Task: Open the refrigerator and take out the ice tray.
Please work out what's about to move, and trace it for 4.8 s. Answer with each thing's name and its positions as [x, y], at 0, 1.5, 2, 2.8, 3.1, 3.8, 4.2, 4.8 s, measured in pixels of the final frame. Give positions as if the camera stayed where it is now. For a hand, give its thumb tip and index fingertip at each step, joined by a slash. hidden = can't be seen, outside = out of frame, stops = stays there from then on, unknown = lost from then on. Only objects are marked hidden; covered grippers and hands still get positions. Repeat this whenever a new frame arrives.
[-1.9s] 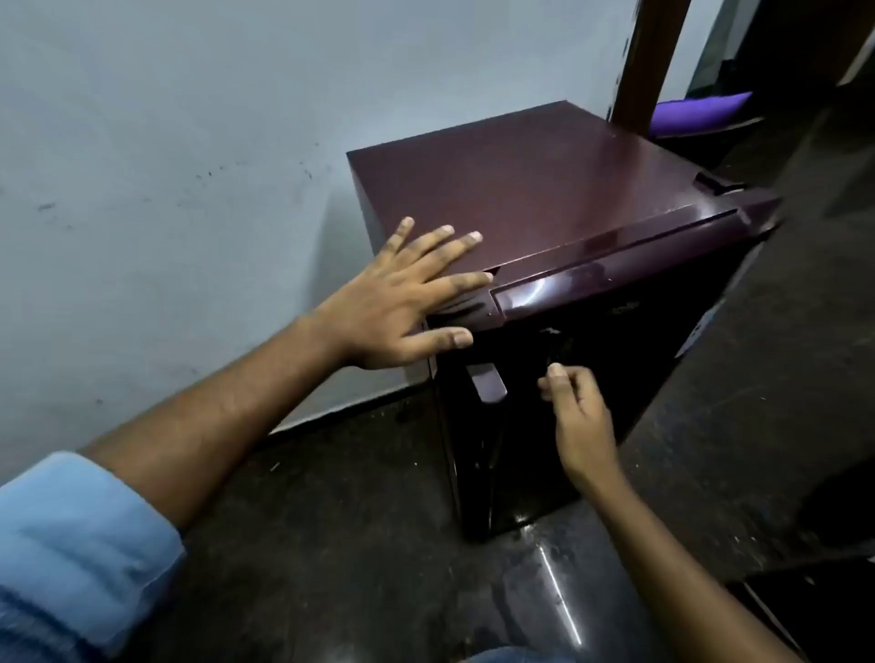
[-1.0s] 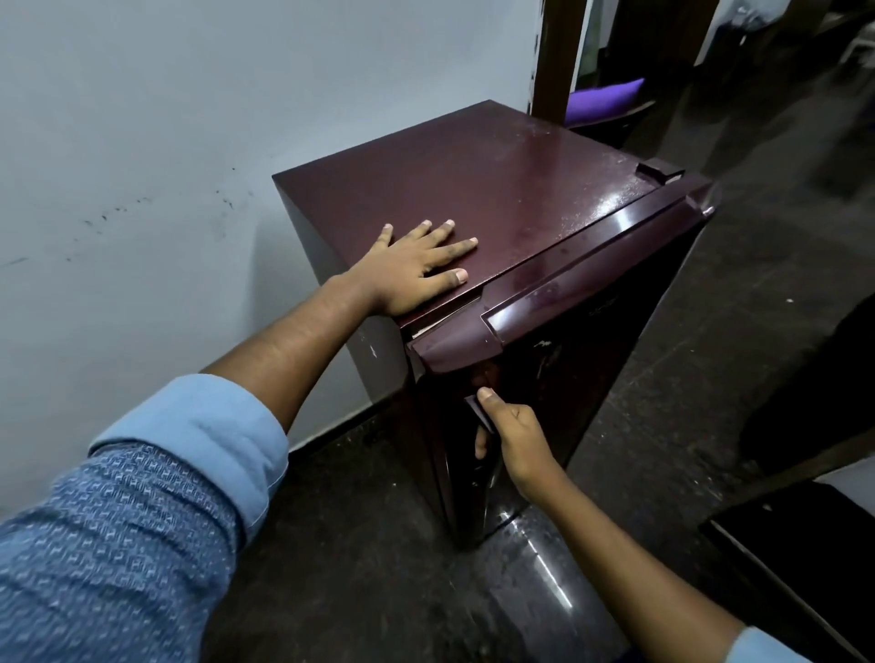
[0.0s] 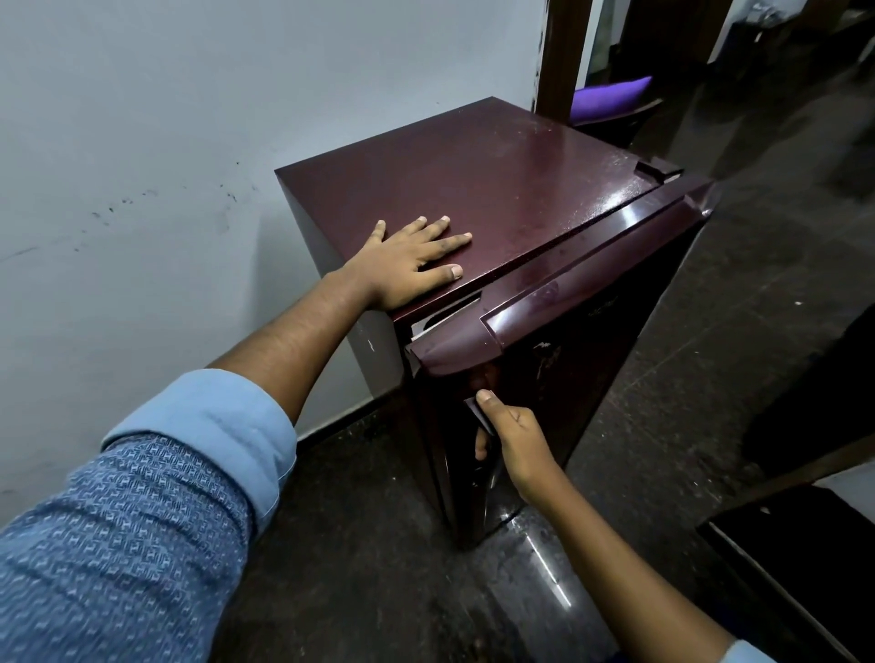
maroon refrigerator door: [558, 358] [673, 436] [734, 450] [740, 448] [748, 443] [773, 425] [774, 424] [756, 403]
left hand: [457, 266]/[465, 233] [713, 352]/[732, 295] outside outside outside outside outside outside
right hand: [482, 393]/[478, 446] [844, 520]/[788, 505] outside outside outside outside outside outside

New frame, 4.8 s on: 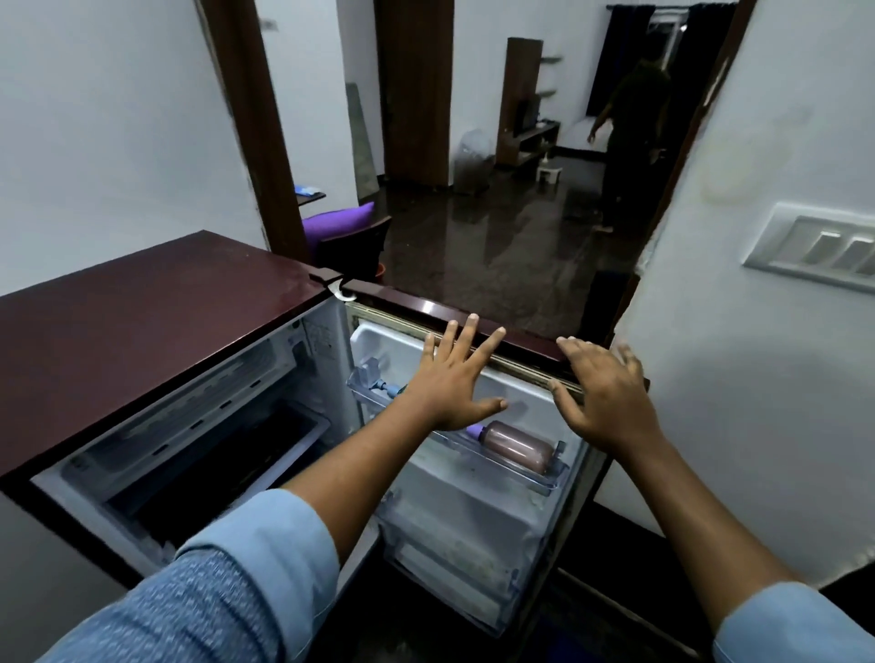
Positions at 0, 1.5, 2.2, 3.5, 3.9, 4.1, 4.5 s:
white plastic ice tray: hidden hidden hidden [182, 381] [196, 391] [202, 397] [217, 408]
left hand: [506, 398]/[499, 328] [237, 490]/[200, 433] [218, 480]/[182, 438] unknown
right hand: [558, 381]/[566, 340] [250, 446]/[243, 414] [220, 453]/[217, 427] unknown

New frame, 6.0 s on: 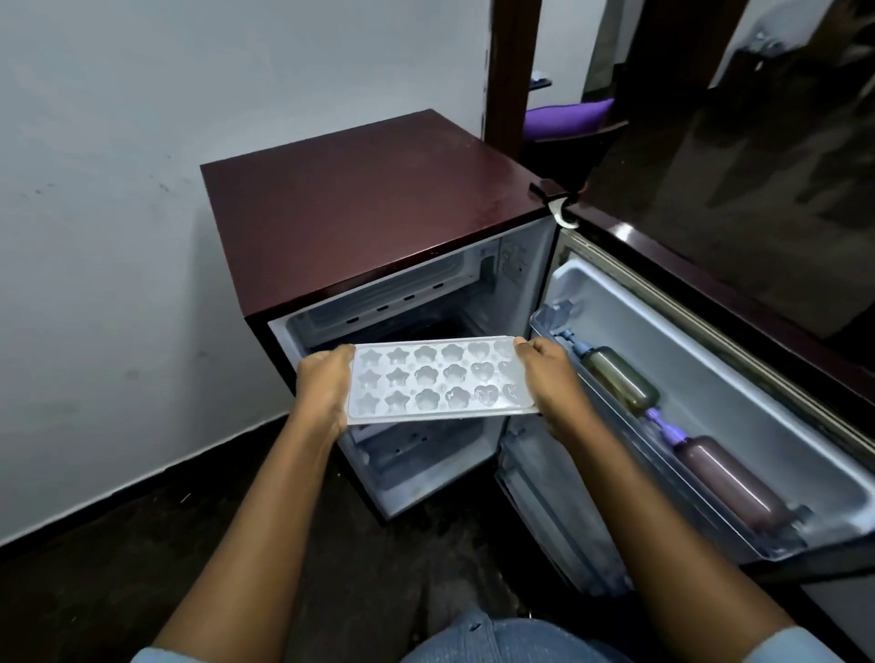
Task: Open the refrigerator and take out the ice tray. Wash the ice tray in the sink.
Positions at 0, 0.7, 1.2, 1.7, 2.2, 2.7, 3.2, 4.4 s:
white plastic ice tray: [440, 379] [504, 376] [622, 414] [773, 521] outside outside outside hidden
left hand: [355, 353]/[363, 361] [425, 324]/[440, 335] [527, 345]/[548, 359] [667, 408]/[688, 430] [866, 570]/[861, 578] outside outside unknown
right hand: [516, 340]/[512, 359] [609, 368]/[590, 377] [757, 417]/[728, 433] outside outside outside unknown

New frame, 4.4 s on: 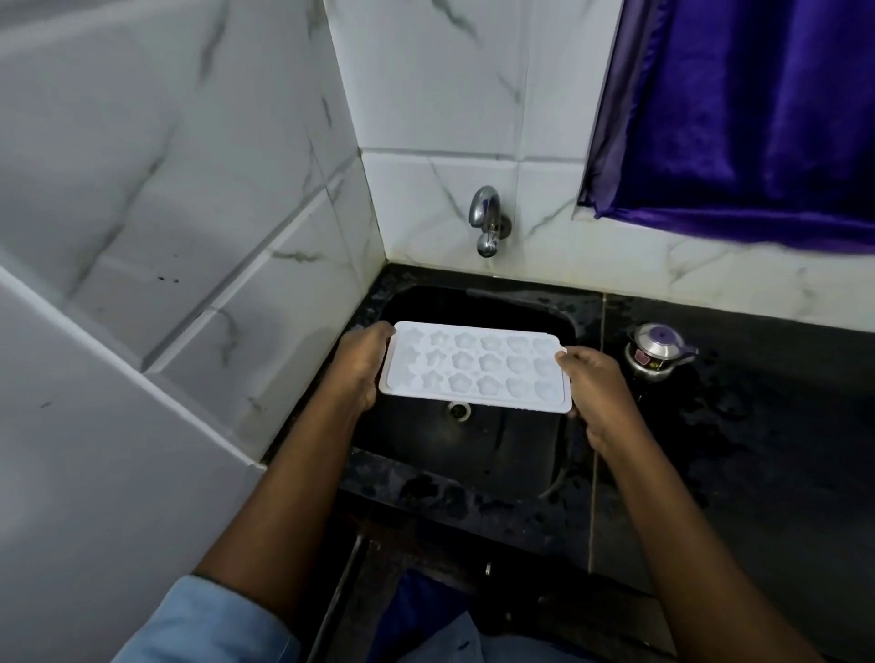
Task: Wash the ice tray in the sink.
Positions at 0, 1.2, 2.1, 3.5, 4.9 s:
white plastic ice tray: [476, 366] [474, 338] [469, 318] [468, 293] [468, 306]
left hand: [392, 340]/[406, 346] [410, 329]/[420, 318] [400, 317]/[401, 300] [392, 295]/[398, 274] [407, 287]/[429, 295]
right hand: [558, 354]/[556, 372] [542, 352]/[535, 337] [539, 337]/[541, 321] [547, 310]/[554, 294] [517, 282]/[530, 292]

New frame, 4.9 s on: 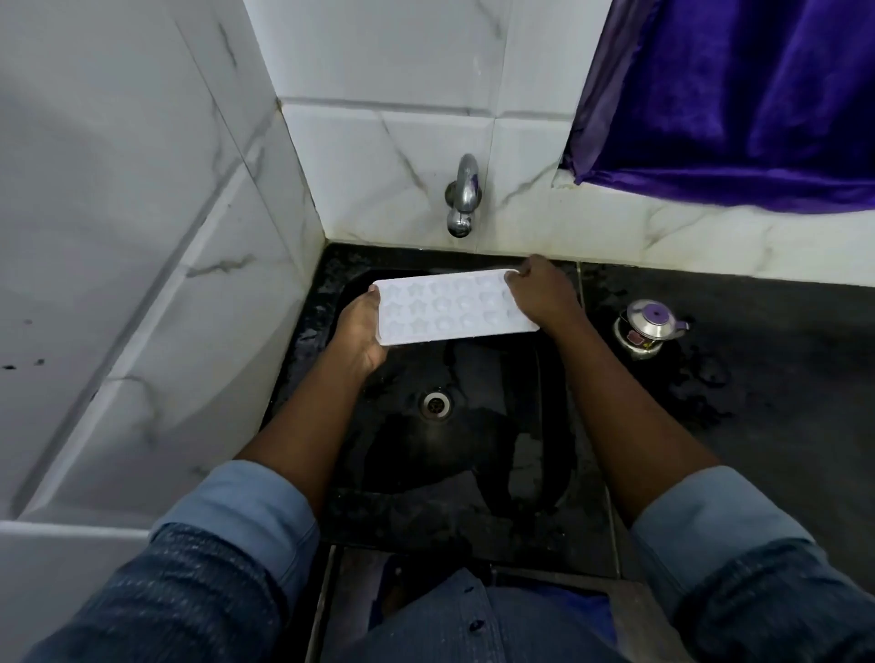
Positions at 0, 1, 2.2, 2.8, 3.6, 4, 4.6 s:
white plastic ice tray: [454, 305] [458, 289] [466, 286] [502, 281] [414, 269] [407, 288] [443, 314]
left hand: [375, 288]/[403, 295] [386, 267]/[409, 274] [391, 267]/[415, 274] [434, 269]/[457, 274] [345, 258]/[370, 260] [330, 278]/[356, 281] [368, 295]/[397, 300]
right hand: [511, 272]/[522, 281] [461, 217]/[466, 224] [513, 216]/[516, 225] [560, 254]/[560, 270] [483, 257]/[475, 256] [479, 275]/[468, 273] [514, 301]/[504, 302]

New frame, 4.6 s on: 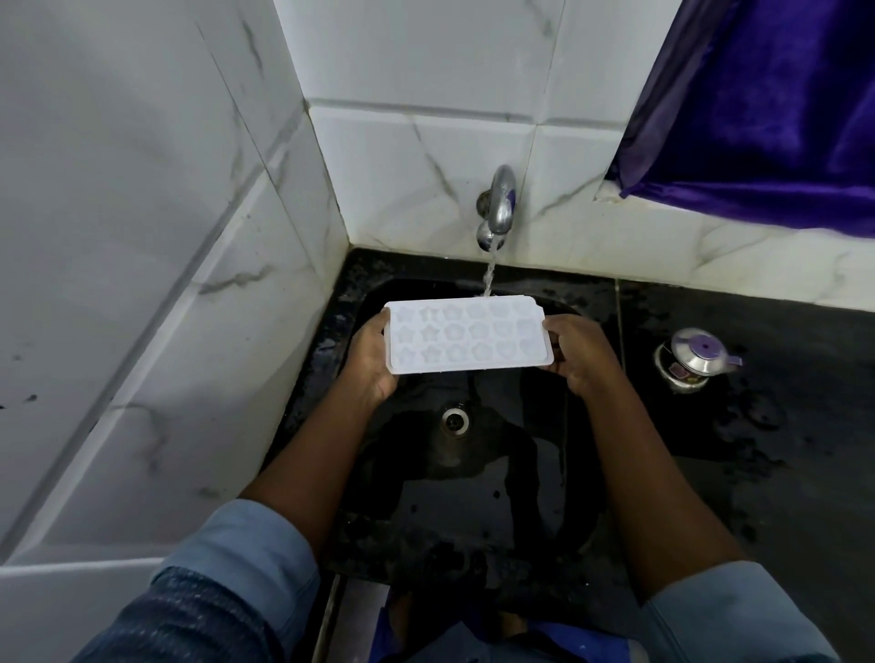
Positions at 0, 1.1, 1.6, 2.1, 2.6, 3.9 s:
white plastic ice tray: [468, 335] [489, 274] [434, 287] [439, 303] [455, 344] [470, 416]
left hand: [389, 312]/[420, 318] [417, 251]/[440, 262] [354, 274]/[376, 280] [358, 287]/[385, 291] [370, 321]/[397, 326] [382, 379]/[418, 380]
right hand: [546, 326]/[534, 325] [565, 271]/[555, 274] [504, 228]/[501, 253] [485, 235]/[483, 247] [534, 318]/[529, 308] [537, 396]/[546, 391]

